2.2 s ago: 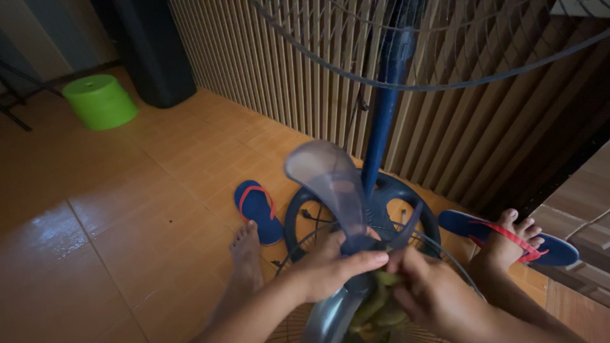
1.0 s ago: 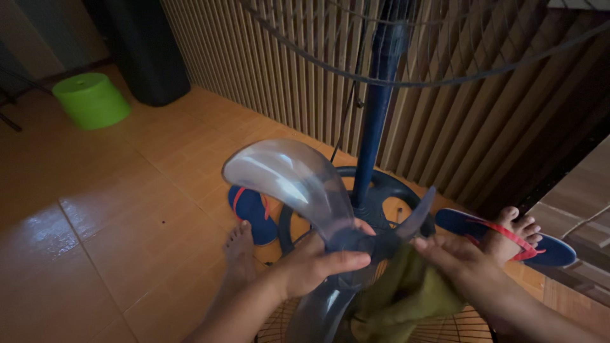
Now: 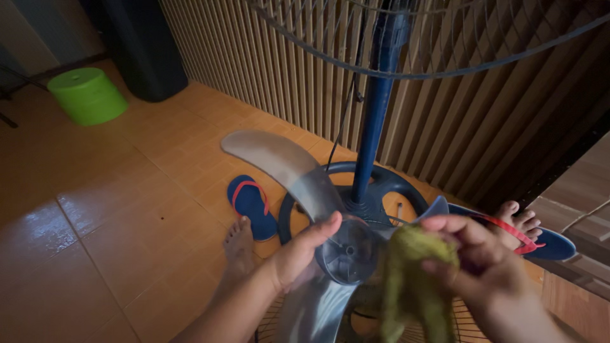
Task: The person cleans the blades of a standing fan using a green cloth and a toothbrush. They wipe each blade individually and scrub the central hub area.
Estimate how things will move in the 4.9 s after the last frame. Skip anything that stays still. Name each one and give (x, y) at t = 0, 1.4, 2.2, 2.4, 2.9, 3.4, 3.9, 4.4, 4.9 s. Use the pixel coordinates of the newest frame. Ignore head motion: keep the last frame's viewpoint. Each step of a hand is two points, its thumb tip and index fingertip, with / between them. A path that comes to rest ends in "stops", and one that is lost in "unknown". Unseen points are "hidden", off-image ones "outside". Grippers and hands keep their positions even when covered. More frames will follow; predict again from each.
translucent three-blade fan propeller: (349, 250) (358, 266) (351, 253) (350, 253) (365, 268) (373, 259) (377, 256) (368, 258) (362, 263)
green cloth: (417, 281) (372, 307) (386, 287) (397, 293) (380, 319) (374, 307) (381, 307) (398, 291) (389, 307)
left hand: (335, 213)/(365, 228) (382, 251)/(384, 247) (340, 207)/(374, 227) (337, 205)/(374, 225) (384, 245)/(387, 249) (410, 275)/(388, 243) (403, 251)/(387, 227) (370, 220)/(389, 228) (373, 224)/(395, 241)
right hand: (430, 270)/(424, 229) (390, 292)/(374, 234) (426, 258)/(415, 242) (428, 253)/(420, 233) (388, 266)/(396, 241) (383, 251)/(394, 223) (394, 246)/(404, 233) (428, 244)/(432, 247) (402, 266)/(381, 245)

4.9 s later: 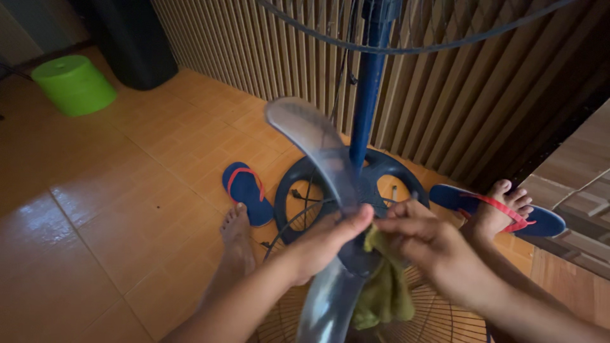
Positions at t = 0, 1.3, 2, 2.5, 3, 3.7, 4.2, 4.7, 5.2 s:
translucent three-blade fan propeller: (356, 246) (358, 245) (352, 240) (341, 237) (345, 249) stops
green cloth: (383, 288) (365, 288) (364, 288) (378, 271) (401, 268) (372, 281) (374, 295) (364, 286) (363, 294)
left hand: (366, 206)/(389, 222) (382, 239)/(370, 223) (375, 230)/(366, 220) (339, 203)/(363, 207) (336, 208)/(367, 228) (335, 202)/(371, 221) (348, 204)/(379, 227) (356, 204)/(370, 222) (356, 206)/(374, 231)
right hand: (396, 248)/(375, 227) (388, 287)/(377, 236) (391, 265)/(376, 244) (418, 242)/(405, 217) (410, 229)/(404, 226) (379, 254)/(364, 231) (392, 257)/(349, 228) (395, 269)/(357, 228) (383, 272)/(359, 233)

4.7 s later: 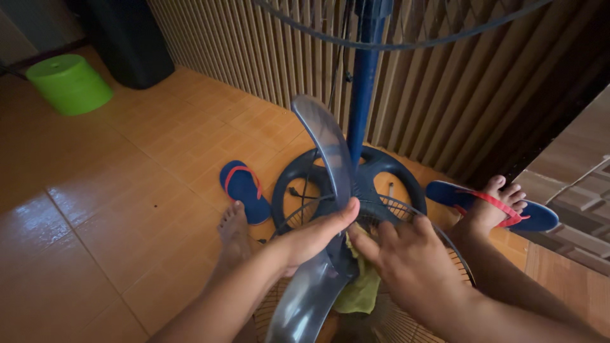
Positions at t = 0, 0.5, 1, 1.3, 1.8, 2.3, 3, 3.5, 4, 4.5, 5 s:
translucent three-blade fan propeller: (341, 244) (341, 244) (339, 245) (338, 241) (342, 236) (351, 226) (350, 228) (351, 225) (337, 227) (334, 235) (340, 239)
green cloth: (360, 281) (360, 289) (355, 297) (355, 301) (354, 300) (364, 238) (352, 290) (363, 287) (362, 273) (391, 260) (380, 266)
left hand: (352, 198)/(367, 217) (352, 200)/(370, 226) (354, 200)/(356, 217) (352, 197)/(366, 225) (354, 206)/(367, 217) (358, 217)/(363, 202) (361, 216)/(362, 208) (364, 214)/(366, 205) (319, 189)/(355, 206) (295, 184)/(355, 212) (318, 184)/(363, 204)
right hand: (392, 263)/(354, 223) (379, 267)/(355, 228) (376, 261)/(354, 232) (370, 257)/(354, 227) (354, 286)/(344, 238) (369, 286)/(344, 226) (360, 296)/(341, 215) (361, 231)/(352, 233) (391, 219)/(373, 224) (446, 192)/(425, 207) (394, 230)/(390, 226)

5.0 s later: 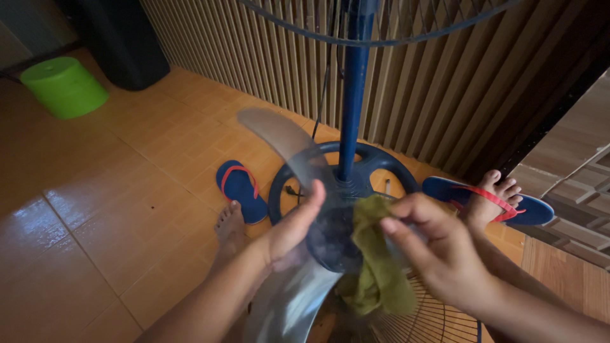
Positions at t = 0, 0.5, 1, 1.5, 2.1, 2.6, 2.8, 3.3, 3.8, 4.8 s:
translucent three-blade fan propeller: (335, 236) (348, 243) (347, 241) (348, 243) (353, 243) (352, 241) (351, 244) (346, 251) (353, 241) (341, 231)
green cloth: (376, 262) (379, 299) (382, 297) (385, 303) (376, 290) (387, 294) (377, 291) (378, 297) (371, 285) (375, 271)
left hand: (313, 181)/(358, 201) (351, 198)/(369, 218) (350, 194)/(371, 225) (353, 196)/(364, 213) (363, 203)/(374, 213) (356, 196)/(372, 213) (359, 202)/(377, 213) (346, 204)/(367, 215) (362, 238)/(371, 227) (308, 177)/(361, 203)
right hand: (388, 226)/(385, 222) (360, 241)/(364, 230) (362, 234)/(370, 223) (365, 237)/(377, 228) (365, 230)/(378, 218) (367, 236)/(382, 224) (366, 239)/(378, 225) (359, 255)/(361, 242) (359, 235)/(374, 217) (383, 206)/(383, 197)

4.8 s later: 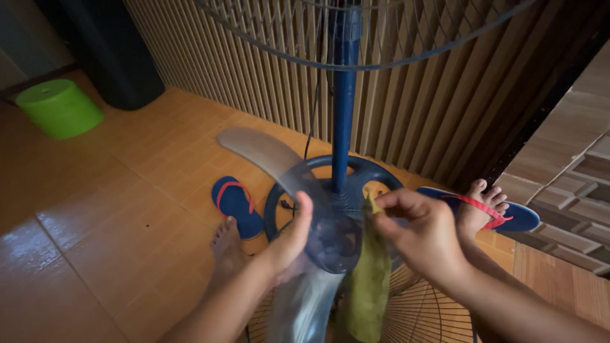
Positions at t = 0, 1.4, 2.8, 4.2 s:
translucent three-blade fan propeller: (334, 243) (330, 223) (331, 242) (322, 245)
green cloth: (368, 281) (344, 243) (335, 301) (353, 295)
left hand: (300, 192)/(352, 215) (321, 226)/(340, 203) (360, 237)/(343, 225) (297, 210)/(343, 220)
right hand: (373, 217)/(372, 208) (366, 309)/(317, 240) (364, 325)/(326, 267) (387, 254)/(382, 265)

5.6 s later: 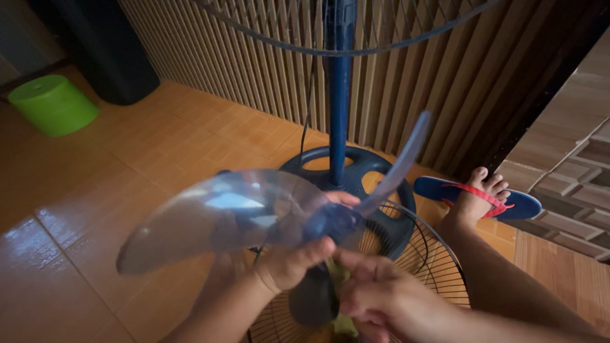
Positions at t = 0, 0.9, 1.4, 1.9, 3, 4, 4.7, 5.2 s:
translucent three-blade fan propeller: (334, 229) (338, 223) (340, 218) (335, 218) (374, 190) (49, 317) (338, 246) (337, 237)
green cloth: (341, 295) (351, 298) (350, 260) (350, 259) (351, 250) (123, 312) stops
toothbrush with yellow-green head: hidden hidden hidden hidden hidden (439, 268) (487, 232) (397, 231)
left hand: (332, 247)/(352, 201) (352, 238)/(350, 199) (350, 232)/(349, 196) (348, 222)/(346, 196) (409, 211)/(376, 177) (58, 305)/(71, 264) (330, 212)/(363, 219) (331, 239)/(363, 215)
right hand: (351, 309)/(321, 263) (339, 272)/(337, 275) (351, 274)/(340, 248) (353, 273)/(345, 252) (400, 211)/(393, 200) (441, 222)/(468, 221) (463, 239)/(465, 219) (451, 263)/(423, 230)

